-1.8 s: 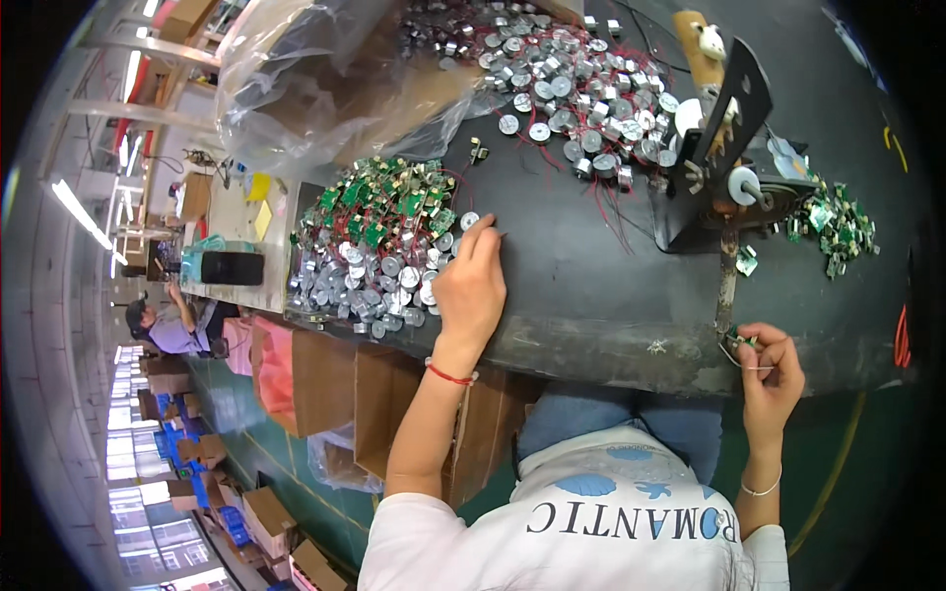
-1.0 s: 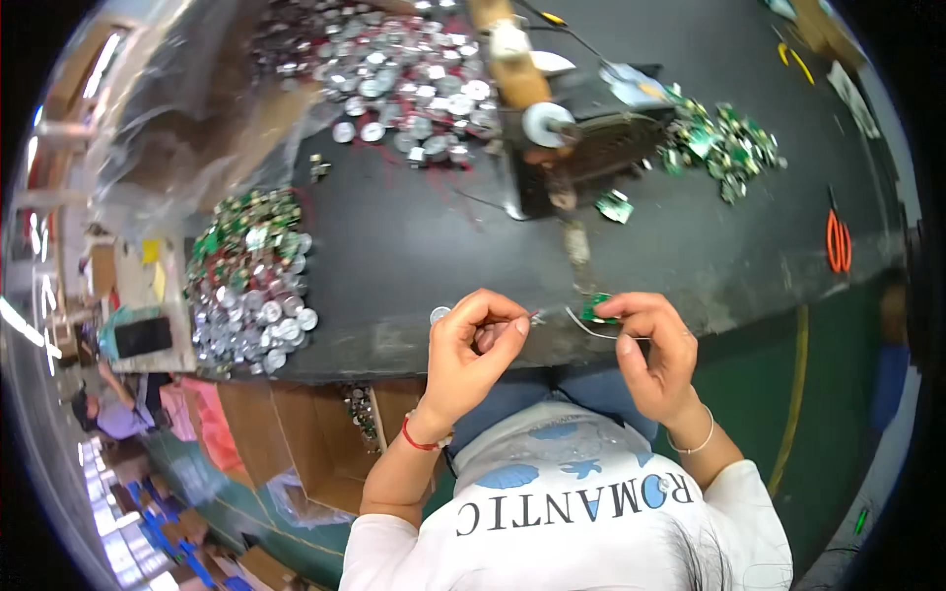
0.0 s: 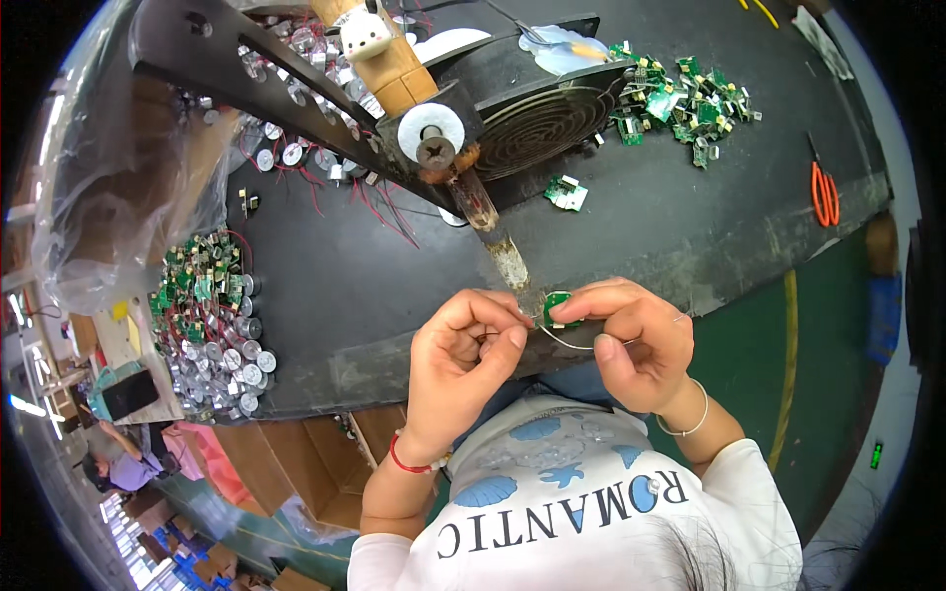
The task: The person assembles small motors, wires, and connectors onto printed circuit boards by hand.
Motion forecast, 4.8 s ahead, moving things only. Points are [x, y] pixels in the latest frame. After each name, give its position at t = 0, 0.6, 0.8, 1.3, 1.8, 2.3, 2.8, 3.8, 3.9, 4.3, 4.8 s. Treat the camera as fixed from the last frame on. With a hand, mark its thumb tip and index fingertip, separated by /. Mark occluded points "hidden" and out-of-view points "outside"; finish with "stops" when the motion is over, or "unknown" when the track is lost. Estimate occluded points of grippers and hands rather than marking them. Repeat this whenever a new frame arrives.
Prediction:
thin silver solder wire: [578, 347] [579, 353] [580, 355] [577, 346] [604, 311] [595, 325] [578, 382] [602, 313] [604, 305] [613, 275] [560, 354]
small green circuit board: [566, 194] [566, 194] [566, 194] [566, 194] [566, 194] [566, 194] [566, 194] [565, 190] [568, 222] [597, 268] [550, 325]
small silver motor with wires: [265, 160] [265, 160] [265, 160] [265, 160] [265, 160] [352, 263] [486, 397] [368, 351] [356, 346] [410, 343] [454, 375]
left hand: [519, 334]/[512, 328] [522, 345]/[516, 339] [523, 341]/[514, 336] [526, 330]/[514, 326] [236, 327]/[210, 321] [305, 181]/[298, 167] [509, 404]/[486, 382] [402, 324]/[406, 316] [426, 337]/[429, 333] [494, 340]/[486, 340] [500, 343]/[497, 339]
right hand: [592, 337]/[609, 346] [591, 342]/[613, 354] [589, 345]/[610, 356] [585, 342]/[609, 351] [628, 320]/[620, 323] [614, 328]/[606, 331] [560, 379]/[586, 375] [589, 210]/[596, 198] [596, 228]/[593, 214] [603, 270]/[626, 284] [580, 355]/[592, 349]

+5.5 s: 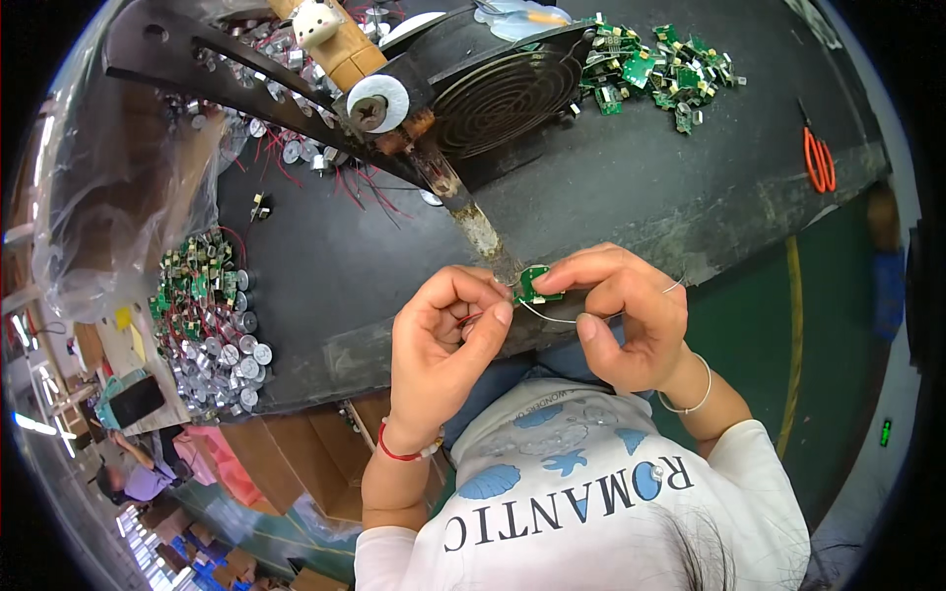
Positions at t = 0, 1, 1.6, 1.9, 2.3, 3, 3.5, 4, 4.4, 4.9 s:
thin silver solder wire: [562, 321] [553, 313] [592, 297] [580, 315] hidden hidden [619, 118] [613, 162] hidden hidden
small green circuit board: [540, 284] [537, 293] [250, 278] hidden hidden hidden hidden hidden hidden hidden
small silver motor with wires: hidden hidden hidden [293, 148] [377, 298] [367, 368] [352, 362] [338, 356] [328, 352] [334, 347]
pile of green circuit boards: [658, 71] [658, 71] [658, 71] [658, 71] [658, 71] [645, 86] [640, 130] [650, 132] [643, 134] [608, 182]
left hand: [506, 309]/[496, 306] [506, 308]/[494, 308] [253, 300]/[245, 298] [311, 194]/[301, 160] [396, 291]/[380, 275] [312, 336]/[335, 333] [283, 351]/[297, 340] [296, 344]/[309, 337] [295, 329]/[297, 320] [313, 320]/[312, 312]
right hand: [580, 315]/[598, 320] [560, 316]/[579, 322] [617, 312]/[616, 312] [602, 312]/[604, 310] [729, 93]/[728, 71] [612, 44]/[570, 10] [632, 113]/[592, 86] [632, 159]/[608, 144] [702, 153]/[712, 159] [628, 146]/[633, 133]

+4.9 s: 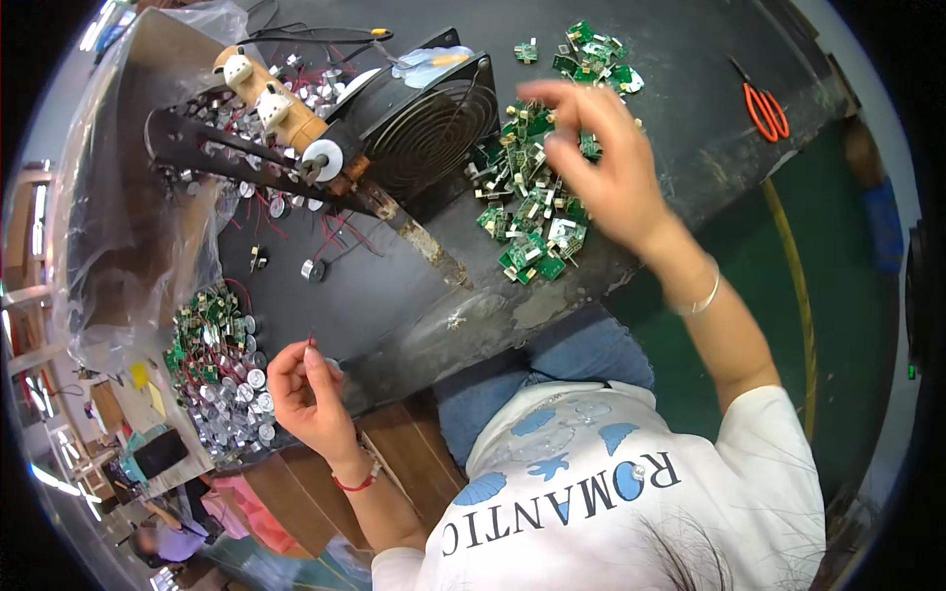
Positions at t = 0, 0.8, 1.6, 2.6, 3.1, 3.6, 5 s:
thin silver solder wire: hidden hidden hidden [557, 283] [538, 331] [536, 358] [517, 336]
small green circuit board: hidden hidden hidden [545, 256] [545, 295] [511, 306] [496, 299]
small silver motor with wires: [334, 369] [352, 368] [350, 369] [380, 358] [390, 358] [390, 348] hidden
left hand: [313, 348]/[312, 342] [413, 346]/[409, 344] [410, 341]/[407, 340] [478, 360]/[475, 352] [473, 336]/[468, 333] [477, 334]/[472, 328] [477, 317]/[468, 309]
right hand: [554, 148]/[557, 136] [590, 59]/[600, 64] [574, 83]/[575, 59] [551, 273]/[570, 272] [545, 310]/[568, 312] [539, 342]/[558, 339] [525, 321]/[534, 316]

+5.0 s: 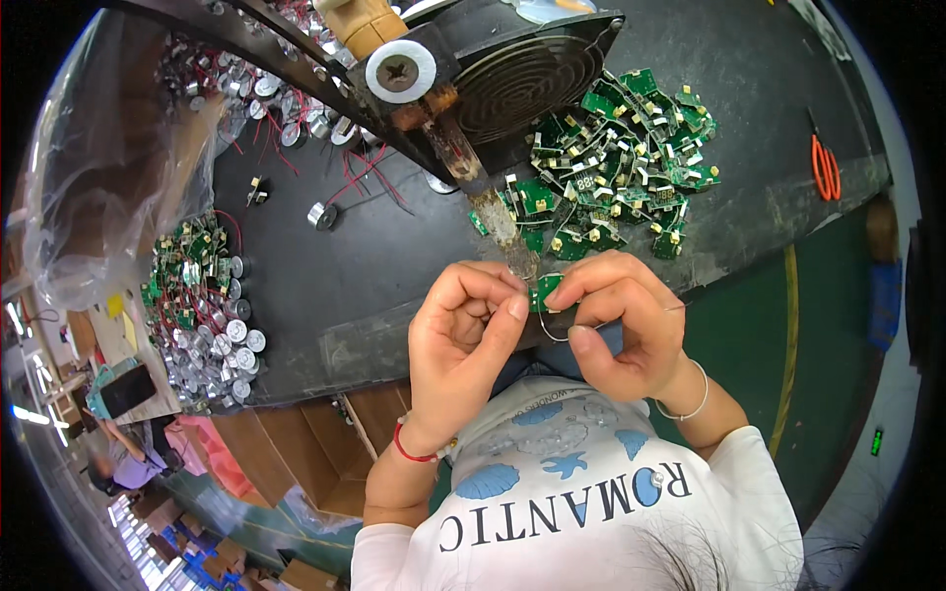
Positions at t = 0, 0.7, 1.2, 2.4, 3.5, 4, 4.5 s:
thin silver solder wire: [562, 340] [592, 348] hidden [567, 344] [567, 326] [581, 290] [586, 282]
small green circuit board: [547, 293] [527, 307] hidden hidden hidden hidden hidden
small silver motor with wires: [322, 216] [322, 216] [322, 216] hidden [292, 370] [364, 338] [369, 341]
left hand: [520, 308]/[512, 298] [480, 311]/[467, 315] [520, 373]/[498, 351] [377, 234]/[360, 216] [354, 335]/[351, 332] [454, 320]/[450, 317] [461, 329]/[455, 322]
right hand: [573, 324]/[588, 322] [597, 329]/[607, 326] [551, 360]/[544, 356] [582, 359]/[587, 349] [573, 313]/[592, 330] [587, 279]/[591, 275] [601, 275]/[606, 271]

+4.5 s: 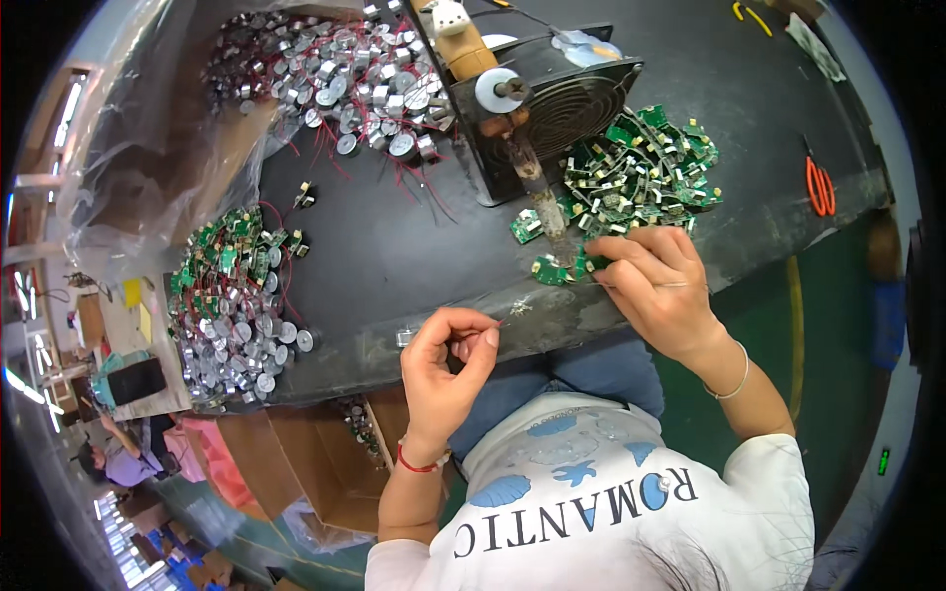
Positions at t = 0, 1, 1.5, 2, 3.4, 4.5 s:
thin silver solder wire: [609, 287] [610, 301] [595, 322] [593, 315] [591, 315] [594, 332]
small green circuit board: [591, 262] [593, 281] [573, 303] [573, 289] [576, 293] hidden
small silver motor with wires: [406, 337] [442, 321] [446, 334] hidden hidden hidden
left hand: [494, 328]/[489, 322] [527, 322]/[522, 317] [546, 316]/[538, 311] [550, 310]/[543, 301] [554, 303]/[543, 299] [254, 264]/[232, 255]
right hand: [622, 281]/[627, 276] [613, 300]/[633, 307] [606, 322]/[614, 325] [602, 316]/[618, 323] [592, 314]/[612, 323] [613, 345]/[614, 342]

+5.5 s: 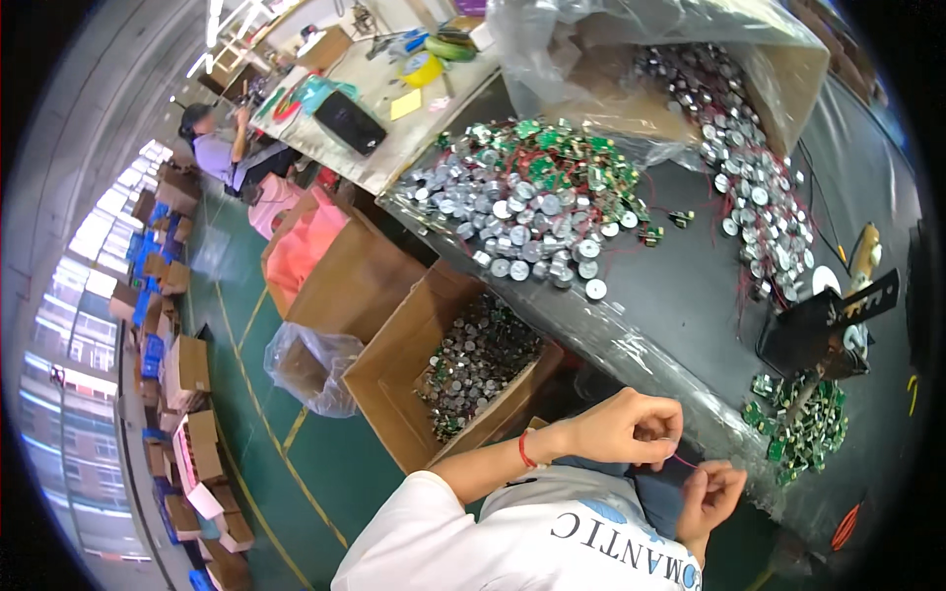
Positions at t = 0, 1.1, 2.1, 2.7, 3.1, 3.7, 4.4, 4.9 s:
thin silver solder wire: hidden [769, 494] [738, 473] [756, 460] [763, 455] [759, 453] [751, 468] [756, 467]
small green circuit board: hidden [789, 482] [763, 446] [779, 436] [787, 433] [780, 433] [759, 437] hidden
left hand: [667, 453]/[666, 447] [681, 377]/[678, 375] [728, 448]/[731, 442] [738, 436]/[740, 430] [747, 433]/[749, 424] [745, 429]/[746, 425] [729, 422]/[726, 422] [694, 266]/[702, 246]
right hand: [696, 472]/[709, 483] [773, 486]/[776, 500] [737, 460]/[752, 477] [759, 462]/[762, 471] [767, 456]/[770, 466] [760, 454]/[764, 466] [756, 468]/[758, 471] [761, 474]/[758, 475]

